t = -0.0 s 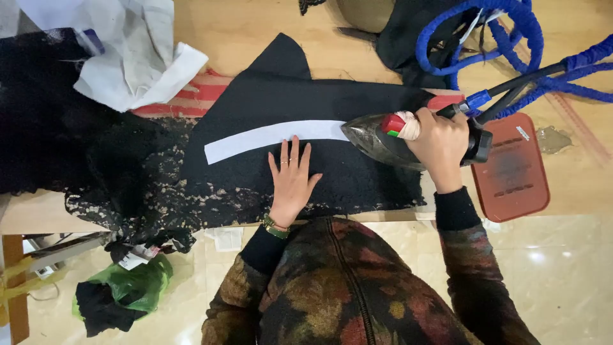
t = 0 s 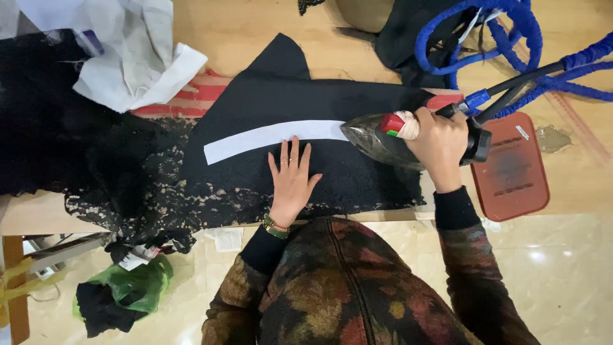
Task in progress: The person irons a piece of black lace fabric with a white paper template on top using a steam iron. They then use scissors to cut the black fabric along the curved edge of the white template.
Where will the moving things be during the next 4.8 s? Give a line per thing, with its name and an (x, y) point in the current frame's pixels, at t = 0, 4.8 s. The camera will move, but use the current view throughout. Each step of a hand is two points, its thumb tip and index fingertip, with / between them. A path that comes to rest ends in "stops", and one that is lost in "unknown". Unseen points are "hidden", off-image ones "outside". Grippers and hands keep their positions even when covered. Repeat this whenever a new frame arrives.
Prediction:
steam iron with red handle and blue hose: (412, 140) (430, 139)

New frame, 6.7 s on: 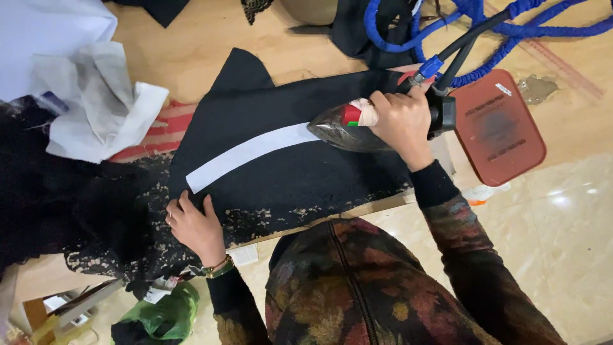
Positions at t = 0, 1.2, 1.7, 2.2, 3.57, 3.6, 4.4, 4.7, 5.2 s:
steam iron with red handle and blue hose: (378, 125) (304, 140) (238, 160) (222, 163) (227, 168) stops
left hand: (207, 197)/(183, 194) (207, 204)/(186, 198) (194, 217)/(183, 211) (233, 209)/(233, 203) (384, 181)/(378, 159) (389, 181)/(384, 156) (401, 178)/(388, 151) (396, 182)/(389, 162) (344, 222)/(338, 204)
right hand: (373, 105)/(378, 107) (288, 130)/(285, 131) (210, 155)/(206, 155) (186, 162)/(188, 158) (388, 102)/(387, 86) (385, 101)/(383, 85) (343, 74)/(330, 56) (327, 82)/(320, 81) (220, 185)/(194, 168)

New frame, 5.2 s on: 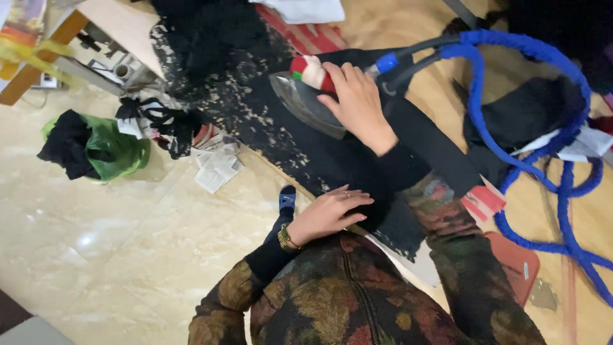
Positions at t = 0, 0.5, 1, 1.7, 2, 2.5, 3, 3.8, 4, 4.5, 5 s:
steam iron with red handle and blue hose: (326, 98) (324, 98) (366, 129) (326, 98) (316, 93) stops
left hand: (366, 215)/(374, 200) (339, 205)/(345, 191) (344, 204)/(351, 189) (338, 200)/(344, 186) stops
right hand: (322, 97)/(326, 66) (325, 87)/(325, 67) (370, 120)/(372, 103) (325, 90)/(325, 68) (313, 86)/(312, 59) (314, 85)/(313, 59) (315, 86)/(315, 62) stops

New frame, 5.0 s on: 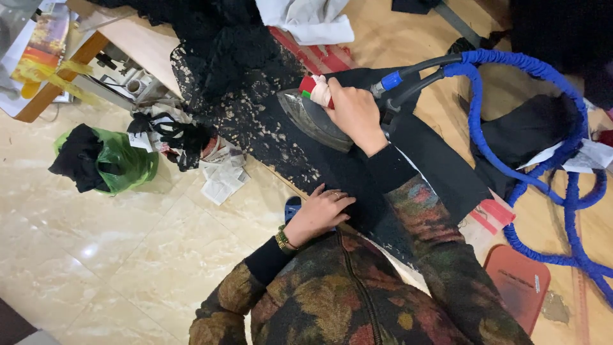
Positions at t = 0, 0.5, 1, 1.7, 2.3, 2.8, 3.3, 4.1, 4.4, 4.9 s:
steam iron with red handle and blue hose: (331, 113) (347, 121) (392, 152) (401, 155) (345, 119) (334, 112) (333, 112) (334, 113) (334, 113) (352, 118)
left hand: (350, 219)/(353, 200) (356, 218)/(361, 201) (365, 222)/(371, 207) (364, 224)/(372, 208) (361, 218)/(366, 202) stops
right hand: (330, 108)/(332, 86) (346, 117)/(349, 96) (396, 148)/(399, 127) (404, 151)/(408, 134) (345, 114)/(345, 90) (334, 106)/(334, 83) (334, 107)/(334, 83) (333, 107)/(334, 81) (334, 108)/(334, 85) (352, 112)/(356, 95)

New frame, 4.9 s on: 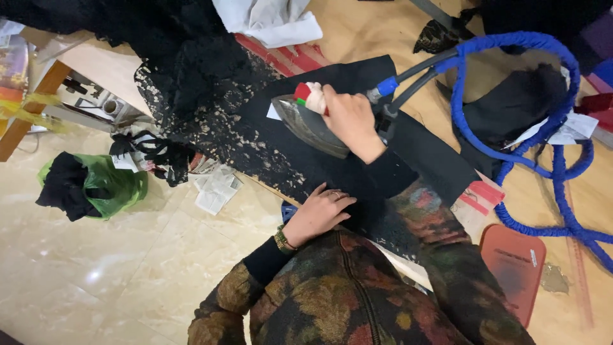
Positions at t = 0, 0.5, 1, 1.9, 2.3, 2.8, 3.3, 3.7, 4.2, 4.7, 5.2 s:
steam iron with red handle and blue hose: (327, 119) (389, 150) (424, 182) (412, 160) (382, 135) (390, 141) (452, 200) stops
red-brown iron rest mat: (510, 271) (510, 271) (510, 271) (510, 271) (510, 271) (510, 271) (510, 271) (510, 271) (510, 271) (499, 276) (489, 274)
left hand: (349, 217)/(354, 201) (357, 219)/(363, 203) (351, 186)/(354, 159) (347, 161)/(342, 135) (338, 161)/(333, 136) (345, 165)/(341, 142) (372, 181)/(375, 154) (377, 186)/(381, 159) (385, 192)/(391, 165) (401, 187)/(402, 165) (398, 187)/(399, 167)
right hand: (326, 113)/(327, 95) (392, 144)/(398, 123) (428, 181)/(436, 164) (411, 157)/(417, 143) (383, 126)/(387, 112) (391, 137)/(393, 127) (457, 198)/(463, 183) (458, 199)/(468, 184) (467, 227)/(499, 197) (536, 295)/(544, 298) (534, 288)/(532, 293)

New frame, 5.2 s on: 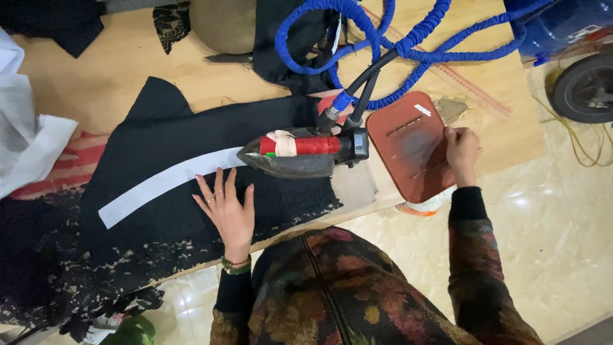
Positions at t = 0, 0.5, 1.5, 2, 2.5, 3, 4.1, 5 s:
steam iron with red handle and blue hose: (301, 153) (301, 153) (350, 157) (445, 139) (446, 140) (447, 140) (414, 154) (414, 154)
red-brown iron rest mat: (413, 147) (435, 143) stops
black fabric piece with curved white strip: (206, 178) (206, 178) (206, 178) (206, 178) (206, 178) (206, 178) (212, 179) (186, 191)
left hand: (252, 183)/(234, 170) (247, 189)/(232, 174) (243, 202)/(222, 189) (254, 195)/(239, 178) (252, 195)/(236, 178) (226, 202)/(212, 186) (67, 226)/(52, 216) (59, 215)/(36, 211)
right hand: (446, 129)/(449, 133) (471, 124)/(471, 123) (348, 154)/(338, 138) (451, 133)/(459, 124) (472, 153)/(491, 121) (490, 159)/(506, 118) (299, 127)/(307, 113) (298, 168)/(298, 166)

